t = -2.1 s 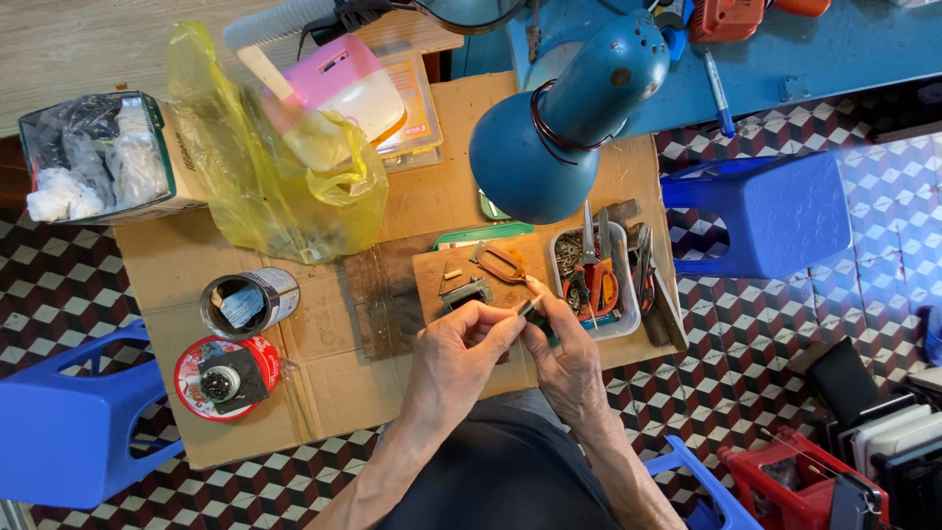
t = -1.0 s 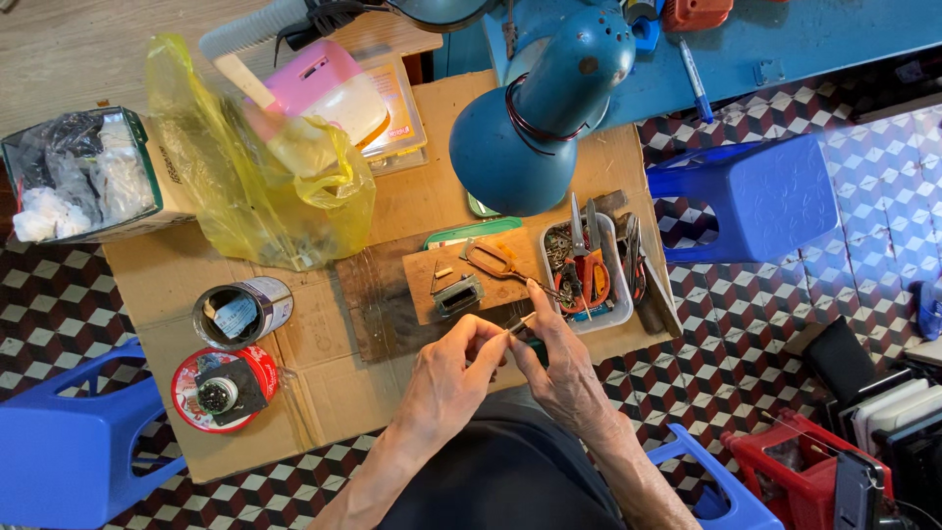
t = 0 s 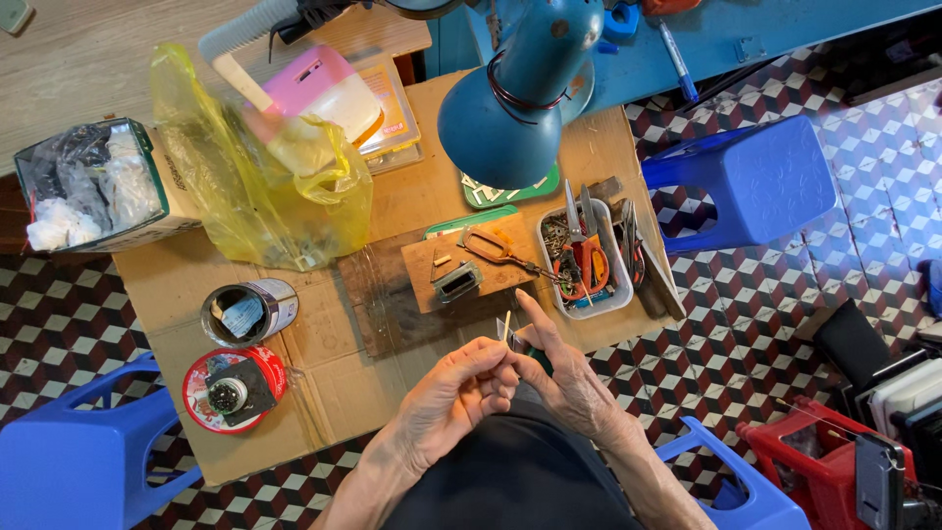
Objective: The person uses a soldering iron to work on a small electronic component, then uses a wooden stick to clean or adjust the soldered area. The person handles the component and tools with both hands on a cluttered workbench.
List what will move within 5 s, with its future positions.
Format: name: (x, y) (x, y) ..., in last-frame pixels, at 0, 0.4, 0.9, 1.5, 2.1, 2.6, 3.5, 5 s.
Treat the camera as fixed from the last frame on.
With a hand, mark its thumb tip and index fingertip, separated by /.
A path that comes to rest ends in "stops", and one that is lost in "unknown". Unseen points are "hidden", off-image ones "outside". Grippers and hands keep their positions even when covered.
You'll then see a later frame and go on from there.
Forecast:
thin wooden stick: (506, 325) (501, 323) (495, 326) (513, 333) (499, 339) (482, 298) (472, 318) (484, 332)
green-handled knife: (530, 350) (526, 346) (524, 345) (526, 341) (605, 249) (572, 282) stops
left hand: (490, 343)/(506, 358) (487, 341)/(499, 355) (479, 344)/(504, 354) (497, 350)/(515, 366) (490, 360)/(509, 376) (477, 319)/(495, 329) (455, 328)/(475, 339) (464, 346)/(482, 357)
right hand: (513, 361)/(526, 290) (504, 358)/(526, 283) (504, 364)/(498, 301) (508, 354)/(518, 285) (599, 265)/(616, 228) (554, 277)/(540, 277) (495, 305)/(485, 307) (506, 319)/(494, 326)

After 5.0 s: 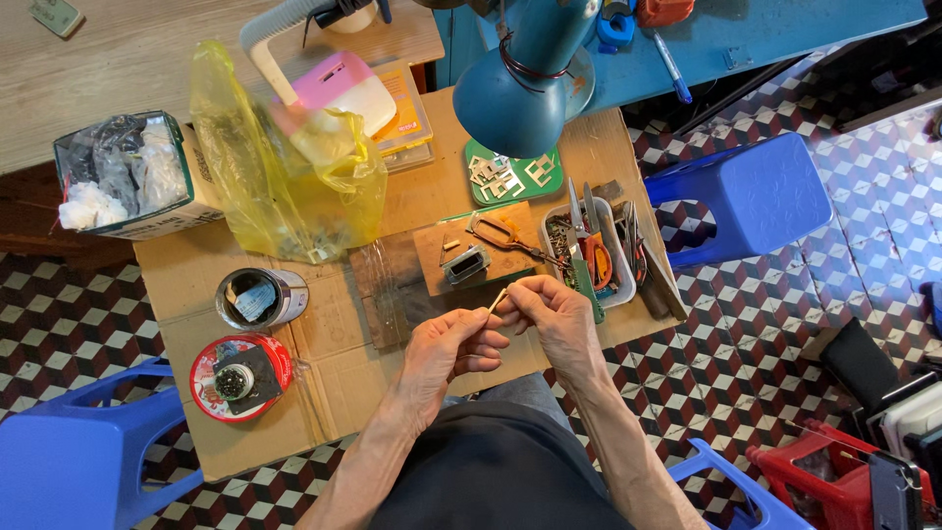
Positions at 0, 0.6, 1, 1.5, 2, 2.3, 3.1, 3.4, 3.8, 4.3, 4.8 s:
thin wooden stick: (497, 300) (492, 292) (491, 283) (489, 278) (502, 291) (486, 278) (468, 284) (470, 286) (474, 289) (467, 262) (468, 273)
short wooden sliver: hidden hidden hidden hidden hidden (496, 284) (486, 309) (488, 305) (495, 309) (509, 285) (492, 281)
left hand: (478, 311)/(495, 326) (472, 302)/(498, 313) (473, 293)/(494, 304) (473, 295)/(497, 305) (494, 302)/(505, 311) (473, 295)/(496, 300) (454, 305)/(454, 303) (459, 299)/(455, 290) (459, 303)/(455, 304) (450, 273)/(451, 276) (454, 287)/(456, 290)
right hand: (518, 288)/(506, 297) (514, 279)/(500, 291) (501, 276)/(504, 278) (575, 246)/(564, 252) (514, 273)/(508, 273) (516, 270)/(508, 269) (493, 283)/(489, 269) (489, 283)/(485, 284) (499, 285)/(493, 282) (520, 264)/(517, 264) (509, 262)/(504, 266)

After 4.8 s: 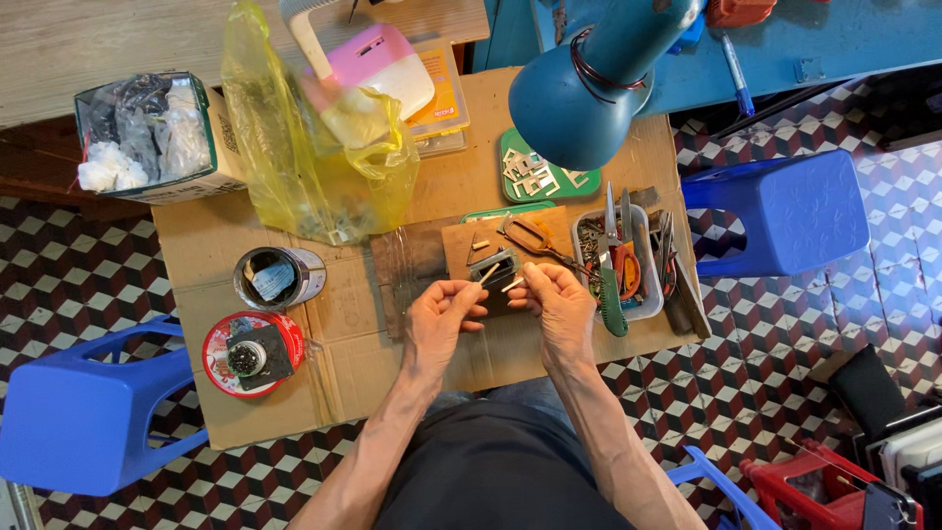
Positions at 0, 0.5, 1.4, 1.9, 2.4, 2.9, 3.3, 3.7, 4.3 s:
thin wooden stick: (489, 274) (509, 274) (470, 295) (483, 301) (486, 299) (500, 290) (507, 278) stops
short wooden sliver: (512, 284) (514, 285) (502, 222) stops
left hand: (473, 288)/(474, 289) (498, 284)/(497, 282) (455, 302)/(457, 292) (465, 305)/(469, 296) (469, 305)/(471, 297) (482, 291)/(486, 285) (479, 267)/(476, 259) (496, 290)/(489, 258) (493, 284)/(487, 255)
right hand: (532, 268)/(527, 270) (533, 273)/(524, 274) (516, 246)/(513, 254) (509, 248)/(508, 255) (506, 248)/(509, 257) (515, 283)/(510, 283) (530, 271)/(526, 273) (525, 271)/(522, 272) (522, 274)/(521, 274)

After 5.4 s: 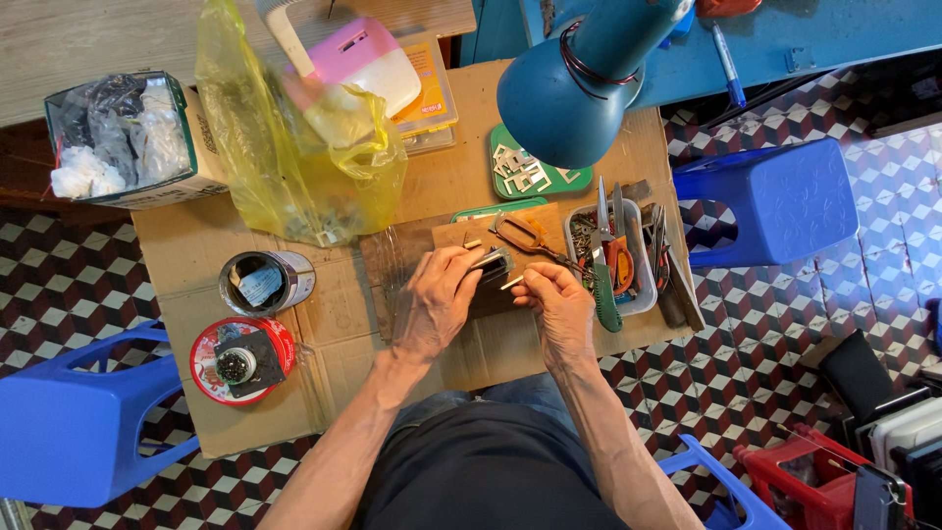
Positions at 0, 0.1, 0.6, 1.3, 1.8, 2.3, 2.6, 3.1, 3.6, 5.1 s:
thin wooden stick: (512, 283) (509, 284) (510, 286) (524, 286) (539, 246) (531, 226) (534, 229) (538, 236) (544, 248) (548, 249)
green-handled knife: (601, 275) (601, 275) (601, 275) (601, 275) (602, 274) (624, 288) (601, 277) (558, 256) (566, 256) (561, 273)
left hand: (477, 275)/(479, 250) (482, 286)/(481, 264) (498, 298)/(494, 294) (514, 298)/(516, 300) (533, 258)/(538, 254) (524, 239)/(529, 235) (526, 241)/(531, 239) (530, 252)/(538, 248) (535, 252)/(539, 248) (535, 263)/(541, 257)
right hand: (531, 272)/(528, 266) (529, 273)/(527, 267) (537, 278)/(535, 263) (574, 294)/(565, 279) (599, 291)/(610, 273) (606, 285)/(602, 274) (565, 259)/(559, 262) (552, 269)/(545, 221) (559, 263)/(550, 226) (558, 279)/(556, 234)

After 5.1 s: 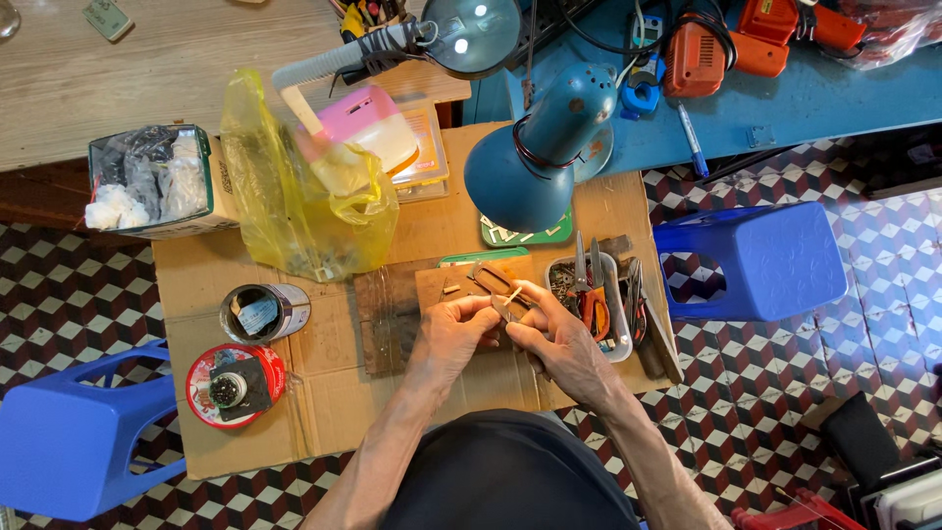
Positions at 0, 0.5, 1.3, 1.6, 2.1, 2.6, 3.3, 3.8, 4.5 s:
thin wooden stick: (512, 296) (514, 294) (512, 305) (516, 296) (512, 307) (517, 311) (467, 324) (470, 322) (468, 313)
green-handled knife: (520, 319) (520, 317) (532, 311) (524, 317) (527, 314) (531, 328) (556, 292) stops
left hand: (498, 309)/(507, 303) (498, 309)/(503, 303) (505, 312)/(511, 310) (501, 308)/(509, 307) (504, 309)/(512, 310) (507, 316)/(515, 317) (453, 336)/(455, 326) (455, 330)/(456, 320) (439, 311)/(441, 297)
right hand: (514, 326)/(521, 282) (518, 321)/(521, 284) (524, 313)/(524, 283) (520, 323)/(525, 283) (523, 315)/(523, 276) (533, 324)/(524, 298) (601, 339)/(603, 334) (485, 319)/(481, 323) (484, 309)/(481, 313)

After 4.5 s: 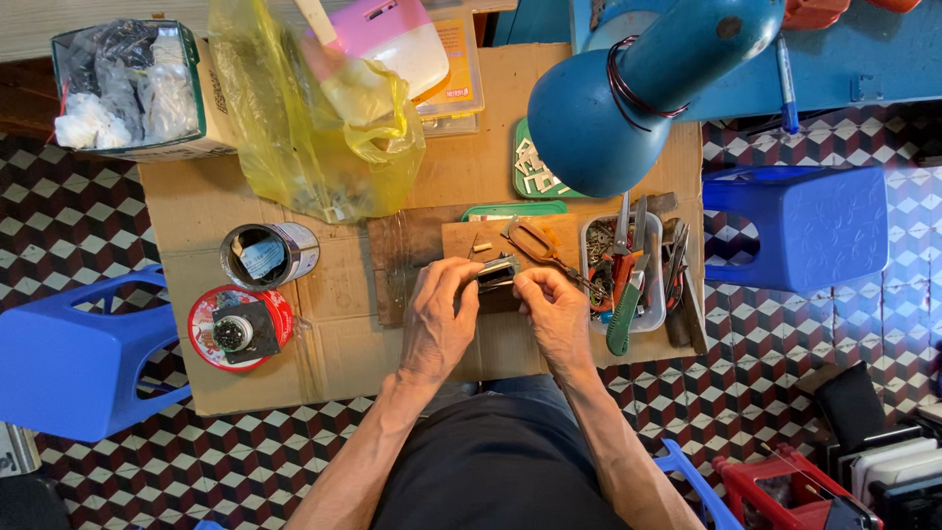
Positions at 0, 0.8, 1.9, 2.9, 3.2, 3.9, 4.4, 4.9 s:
copper wire coil with leads: (531, 243) (531, 243) (531, 243) (534, 237) (534, 242) (494, 274) stops
left hand: (474, 285)/(476, 268) (493, 287)/(488, 269) (494, 289)/(487, 268) (489, 283)/(477, 257) (467, 262)/(461, 248) (465, 279)/(464, 267) (465, 281)/(464, 272) (479, 287)/(467, 263)
right hand: (521, 280)/(515, 283) (532, 291)/(531, 272) (574, 286)/(573, 271) (562, 272)/(575, 258) (566, 271)/(575, 260) (545, 278)/(538, 259) (538, 276)/(538, 255) (536, 276)/(537, 255)

